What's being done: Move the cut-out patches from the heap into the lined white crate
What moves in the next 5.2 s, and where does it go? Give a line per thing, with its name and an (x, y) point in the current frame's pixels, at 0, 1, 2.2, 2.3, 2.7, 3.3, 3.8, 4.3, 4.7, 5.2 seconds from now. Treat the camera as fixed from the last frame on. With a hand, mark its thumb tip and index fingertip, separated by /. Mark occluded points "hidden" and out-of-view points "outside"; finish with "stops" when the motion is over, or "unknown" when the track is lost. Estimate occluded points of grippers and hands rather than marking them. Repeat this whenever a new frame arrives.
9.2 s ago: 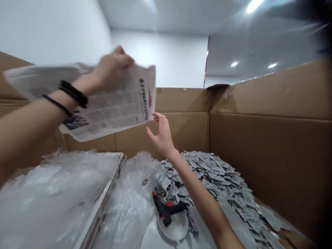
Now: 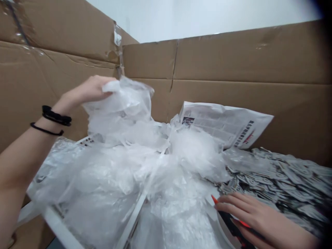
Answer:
large bunch of clear plastic bags: (122, 111) (131, 138) (142, 109) (169, 98) (195, 148) (185, 147) stops
left hand: (119, 84)/(118, 84) (140, 145)/(153, 132) (144, 85)/(145, 89) (169, 81)/(173, 83) (192, 157)/(201, 146) (147, 152)/(148, 144) (87, 193)/(110, 168) (123, 157)/(130, 154) (87, 200)/(108, 182) (115, 171)/(124, 165)
right hand: (231, 224)/(212, 210) (198, 148)/(194, 143) (166, 98)/(153, 82) (199, 92)/(181, 76) (210, 160)/(197, 152) (198, 139)/(195, 140) (129, 151)/(132, 143) (138, 161)/(135, 149) (132, 190)/(123, 183) (133, 208)/(129, 206)

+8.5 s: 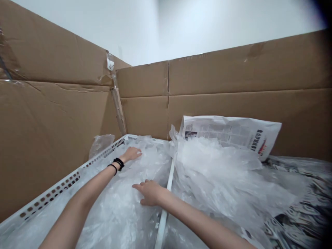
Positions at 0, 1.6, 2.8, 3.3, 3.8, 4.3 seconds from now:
handful of cut-out patches: hidden outside outside outside outside (156, 126)
left hand: (142, 152)/(141, 153) (237, 161)/(234, 152) (310, 203)/outside (315, 194)/outside outside (144, 141)/(156, 122)
right hand: (141, 205)/(133, 188) outside outside outside outside (165, 131)/(159, 118)

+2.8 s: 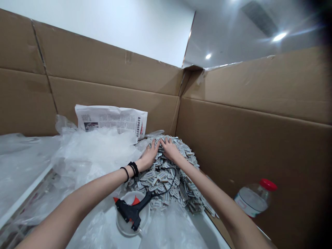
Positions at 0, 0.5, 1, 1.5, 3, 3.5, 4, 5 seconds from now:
handful of cut-out patches: (160, 149) (161, 146) (163, 114) outside outside (3, 174) outside outside
left hand: (151, 157)/(158, 141) (152, 152)/(163, 138) (154, 120)/(167, 108) outside outside outside outside outside
right hand: (166, 150)/(160, 139) (169, 145)/(164, 137) (168, 117)/(167, 108) (12, 126)/outside (13, 180)/(5, 174) (24, 159)/(20, 152) (39, 155)/(41, 153) outside

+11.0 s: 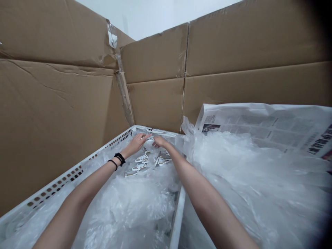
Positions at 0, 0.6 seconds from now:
handful of cut-out patches: (149, 160) (151, 151)
left hand: (145, 140)/(150, 135) (165, 161)/(167, 156)

